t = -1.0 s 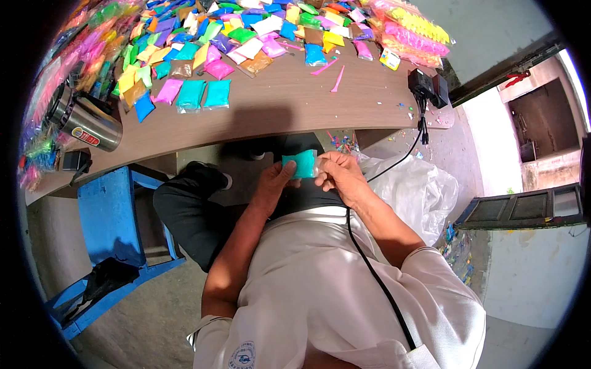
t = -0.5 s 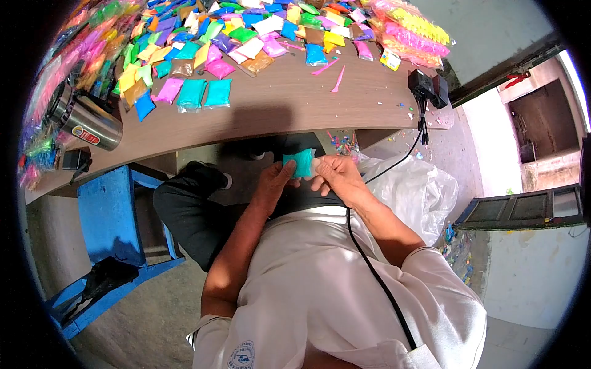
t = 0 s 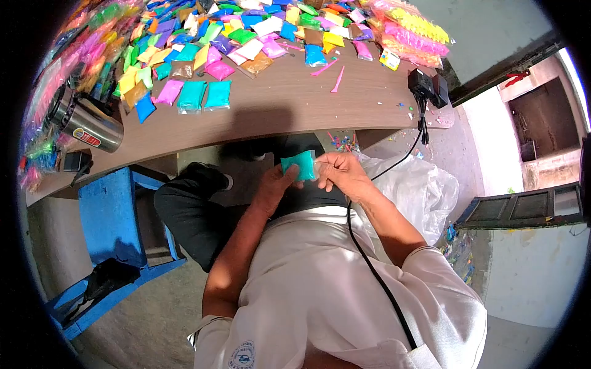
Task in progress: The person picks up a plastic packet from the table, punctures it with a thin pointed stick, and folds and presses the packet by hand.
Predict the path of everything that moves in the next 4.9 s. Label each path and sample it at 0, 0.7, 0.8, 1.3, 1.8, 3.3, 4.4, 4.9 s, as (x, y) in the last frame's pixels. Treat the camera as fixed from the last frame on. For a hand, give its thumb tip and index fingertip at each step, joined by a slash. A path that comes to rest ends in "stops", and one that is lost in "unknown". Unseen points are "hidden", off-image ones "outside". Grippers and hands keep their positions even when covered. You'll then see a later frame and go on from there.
left hand: (296, 167)/(302, 173) (302, 173)/(305, 180) (303, 172)/(304, 181) (305, 175)/(303, 183) (305, 172)/(306, 184) (306, 176)/(305, 185) stops

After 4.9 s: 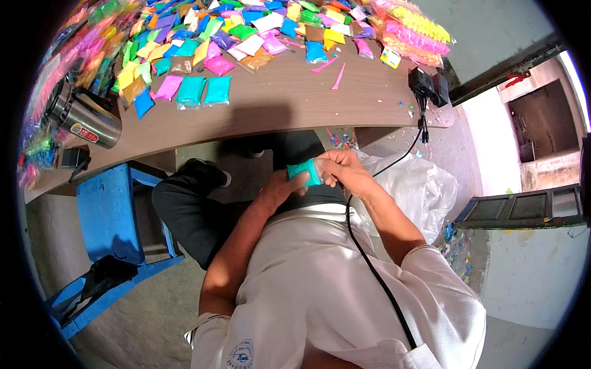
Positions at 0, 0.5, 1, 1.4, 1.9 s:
teal plastic packet: (305, 173) (304, 172) (305, 172) (296, 142) (225, 81)
left hand: (306, 175)/(305, 185) (305, 172)/(304, 184) (299, 172)/(303, 186) (274, 166)/(278, 183) (247, 167)/(251, 181)
right hand: (318, 162)/(316, 167) (318, 169)/(320, 174) (312, 165)/(317, 174) (306, 134)/(308, 138) (234, 77)/(235, 75)

